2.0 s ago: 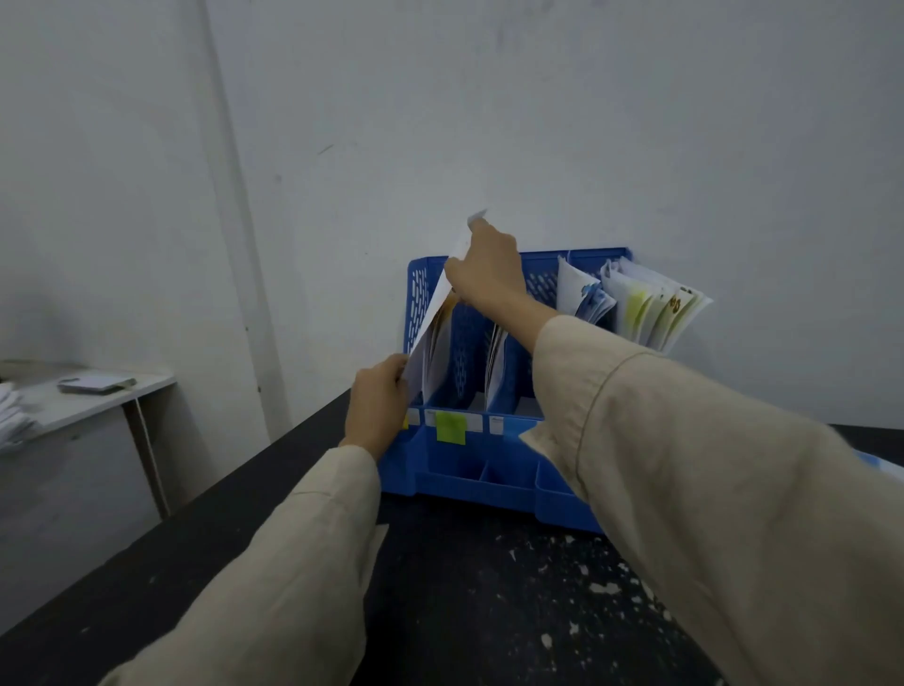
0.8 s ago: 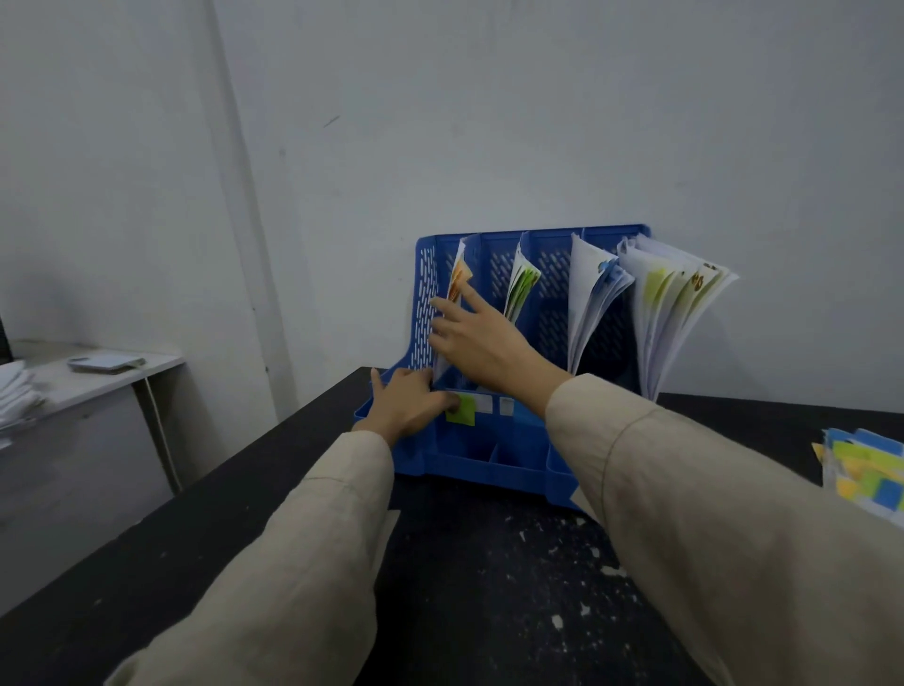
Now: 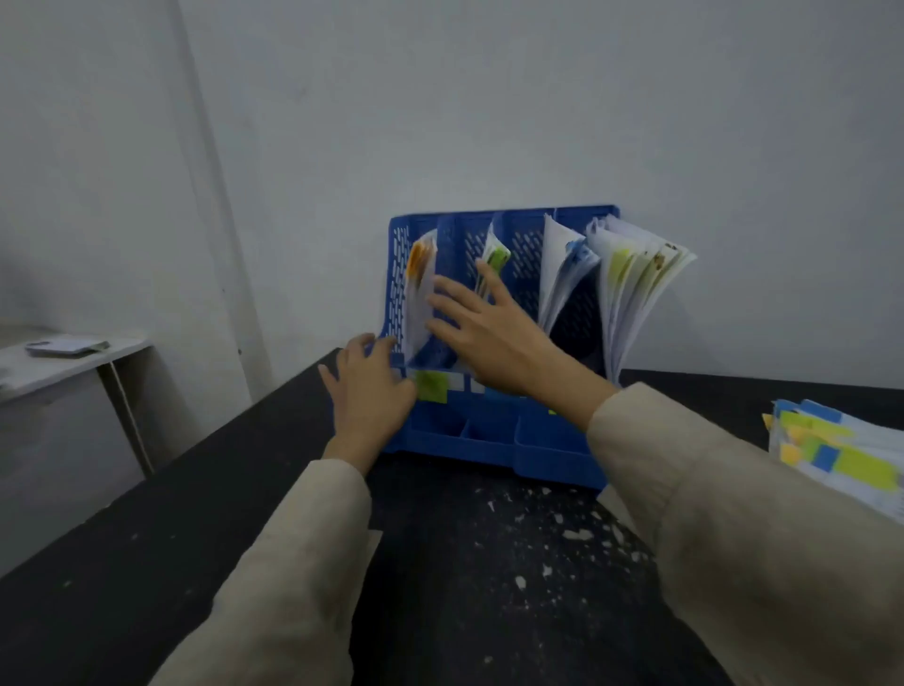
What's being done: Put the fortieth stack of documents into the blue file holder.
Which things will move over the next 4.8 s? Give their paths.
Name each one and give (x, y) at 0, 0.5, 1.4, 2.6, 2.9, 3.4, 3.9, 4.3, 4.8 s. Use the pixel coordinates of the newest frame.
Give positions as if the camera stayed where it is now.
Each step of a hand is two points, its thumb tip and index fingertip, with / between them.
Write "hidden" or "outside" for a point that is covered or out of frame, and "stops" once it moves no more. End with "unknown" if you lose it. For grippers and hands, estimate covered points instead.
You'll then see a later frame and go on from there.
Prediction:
contents page with yellow tab: (864, 481) (864, 481) outside outside outside (822, 587) (682, 496) (533, 419) (510, 339)
left hand: (404, 375)/(396, 335) (647, 482)/(654, 448) (861, 637)/(828, 561) (901, 645)/(831, 531) (781, 547)/(787, 490) (681, 491)/(707, 451) (572, 409)/(603, 356) (440, 348)/(460, 288) (432, 277)/(435, 210)
right hand: (464, 337)/(431, 309) (677, 430)/(638, 409) outside outside outside outside (838, 354)/(832, 353) (715, 305)/(723, 280) (574, 353)/(590, 301)

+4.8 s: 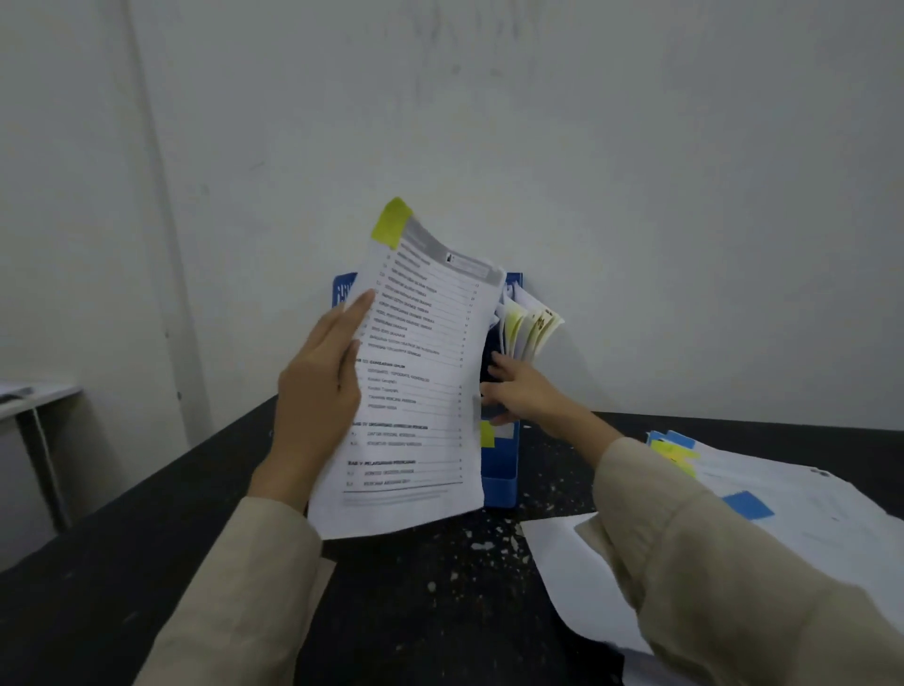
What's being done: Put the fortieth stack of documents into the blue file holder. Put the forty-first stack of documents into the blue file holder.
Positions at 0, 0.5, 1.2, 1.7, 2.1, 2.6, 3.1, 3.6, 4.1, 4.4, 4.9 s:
contents page with yellow tab: (412, 382) (476, 290) (534, 312) (522, 341) (519, 332) (525, 348) (519, 351) hidden hidden hidden hidden
illustrated worksheet with blue tab: (593, 573) (593, 573) (593, 573) (593, 573) (593, 573) (593, 573) (593, 573) (593, 573) (666, 611) (646, 570) (528, 472)
left hand: (356, 336)/(360, 287) (436, 251)/(464, 197) (508, 350)/(539, 276) (496, 392)/(529, 324) (523, 405)/(531, 336) (531, 431)/(527, 406) (528, 433)/(511, 440) (598, 503)/(597, 482) (624, 560)/(594, 510) (601, 488)/(580, 461) (473, 426)/(508, 370)
right hand: (477, 392)/(493, 350) (508, 392)/(510, 354) (526, 402)/(534, 359) (534, 411)/(534, 366) (531, 415)/(525, 374) (541, 402)/(540, 366) (541, 413)/(536, 373) (680, 472)/(676, 454) (764, 523)/(785, 506) (745, 455)/(746, 451) (610, 354)/(619, 341)

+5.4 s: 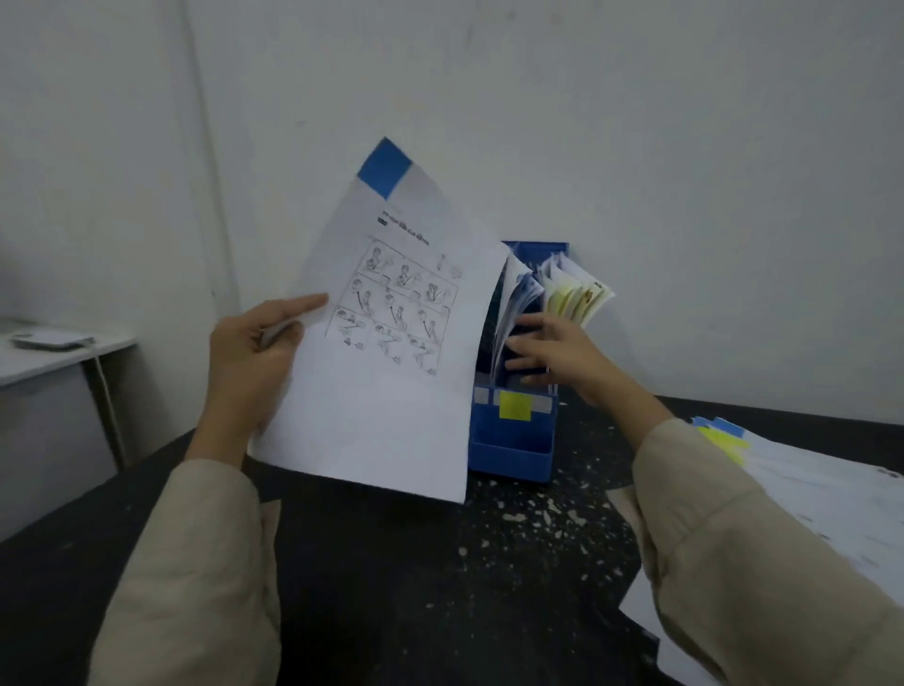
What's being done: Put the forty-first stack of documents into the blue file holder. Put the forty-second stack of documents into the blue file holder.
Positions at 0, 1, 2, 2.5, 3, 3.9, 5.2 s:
illustrated worksheet with blue tab: (388, 332) (521, 284) (509, 301) (512, 312) (511, 318) hidden hidden
illustrated worksheet with green tab: (791, 509) (791, 509) (791, 509) (791, 509) (791, 509) (791, 509) (826, 507)
left hand: (297, 327)/(328, 293) (490, 338)/(506, 284) (499, 344)/(492, 327) (500, 380)/(493, 400) (497, 386)/(495, 361) (649, 516)/(664, 497) (692, 563)/(676, 498)
right hand: (506, 341)/(510, 321) (513, 353)/(509, 325) (521, 343)/(520, 306) (519, 346)/(519, 299) (521, 356)/(512, 306) (743, 469)/(730, 454) outside

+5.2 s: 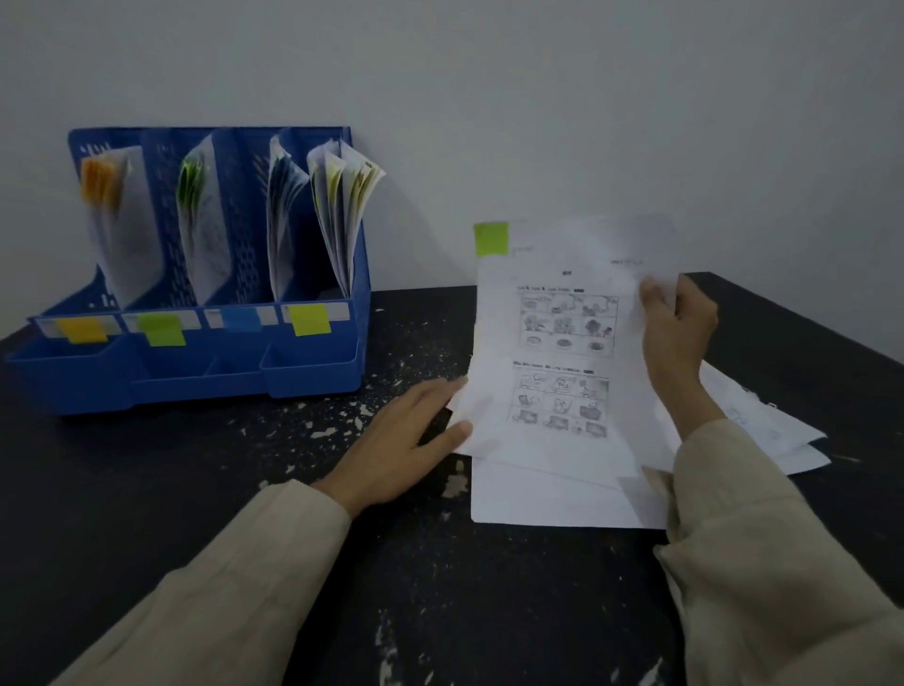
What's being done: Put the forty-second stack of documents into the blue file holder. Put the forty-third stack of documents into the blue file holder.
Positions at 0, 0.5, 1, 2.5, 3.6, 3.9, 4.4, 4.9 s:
illustrated worksheet with green tab: (568, 347) (389, 312) (55, 253) (186, 165) (201, 189) (205, 198) (199, 208) (186, 198)
left hand: (477, 424)/(468, 372) (282, 320)/(300, 320) outside (182, 235)/(205, 233) (155, 359)/(139, 330) (154, 365)/(145, 340) (156, 368)/(152, 346) (156, 367)/(152, 346)
right hand: (646, 282)/(651, 306) (476, 239)/(490, 226) (61, 54)/outside (186, 70)/(139, 58) (203, 264)/(202, 257) (199, 272)/(214, 283) (183, 258)/(194, 261) (194, 269)/(162, 254)

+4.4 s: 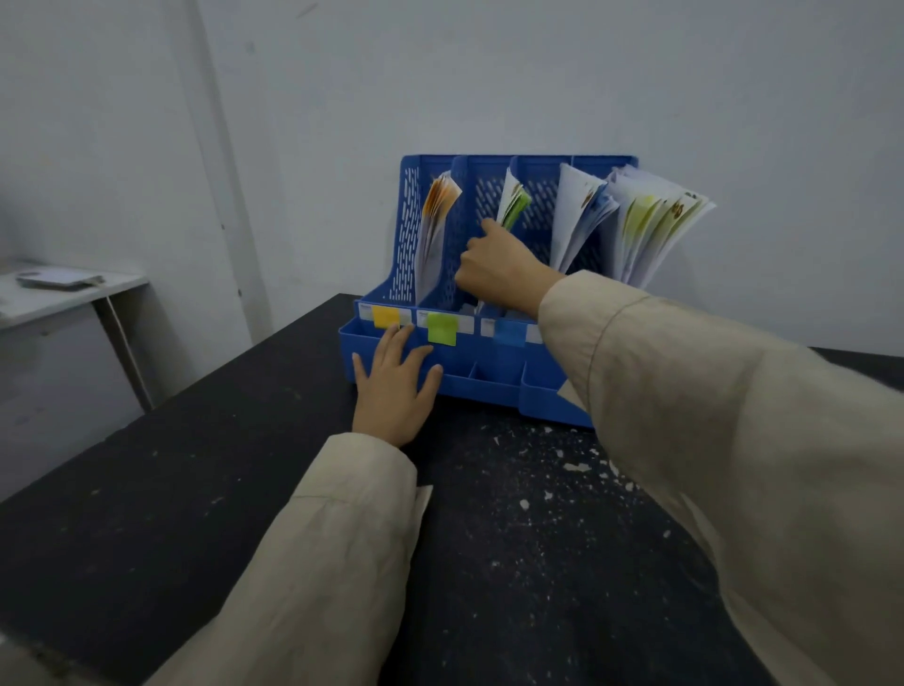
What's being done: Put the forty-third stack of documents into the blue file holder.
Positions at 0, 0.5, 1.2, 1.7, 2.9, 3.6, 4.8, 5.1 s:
comic worksheet with orange tab: (856, 578) (856, 578) (856, 578) outside (646, 456) (444, 322) (426, 155) (436, 179)
left hand: (436, 362)/(431, 342) (437, 362)/(432, 341) (795, 530)/(810, 501) (836, 563)/(817, 513) (525, 424)/(538, 421) (346, 310)/(358, 340) (370, 252)/(377, 254) (410, 263)/(416, 265)
right hand: (478, 270)/(482, 273) (489, 281)/(464, 264) (870, 459)/(831, 438) outside (698, 410)/(694, 385) (447, 227)/(422, 118) (469, 84)/(449, 40) (475, 139)/(443, 113)

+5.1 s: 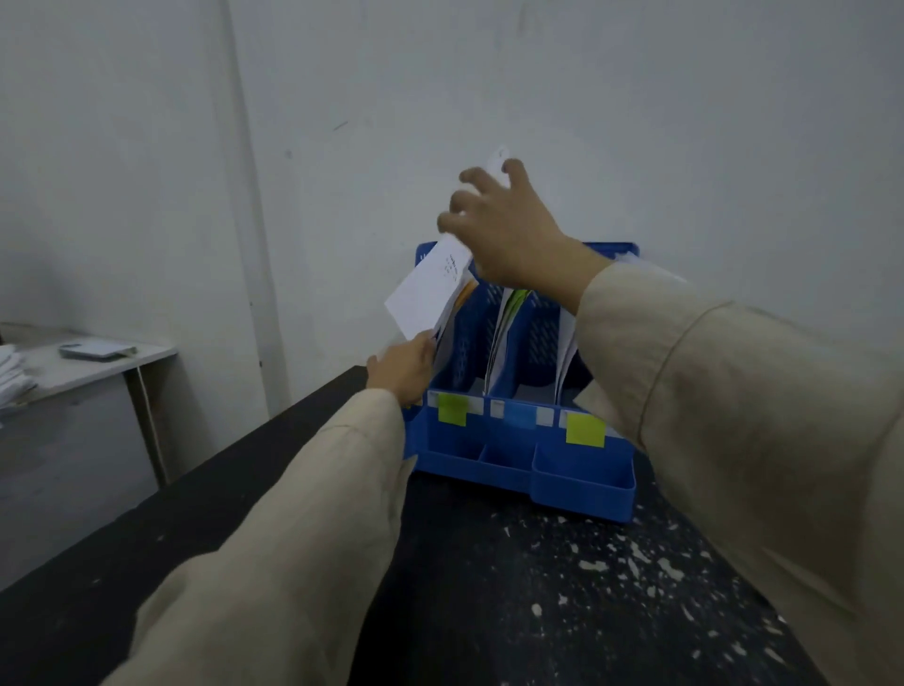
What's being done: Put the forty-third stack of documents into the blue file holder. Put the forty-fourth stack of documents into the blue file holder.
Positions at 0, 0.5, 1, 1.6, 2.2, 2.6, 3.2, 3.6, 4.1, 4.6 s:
comic worksheet with orange tab: (445, 276) (451, 277) (453, 283) (448, 308) (433, 307) (450, 310) (450, 310) (445, 312) (450, 302) (448, 299)
left hand: (422, 345)/(428, 345) (399, 414)/(390, 381) (455, 374)/(438, 347) (399, 431)/(390, 399) (396, 437)/(394, 404) stops
right hand: (481, 240)/(453, 217) (463, 258)/(460, 285) (441, 273)/(443, 291) (448, 317)/(454, 336) (423, 332)/(427, 323) (438, 373)/(438, 366) (432, 353)/(437, 358) (445, 374)/(445, 366) (451, 359)/(448, 351) (437, 364)/(424, 349)

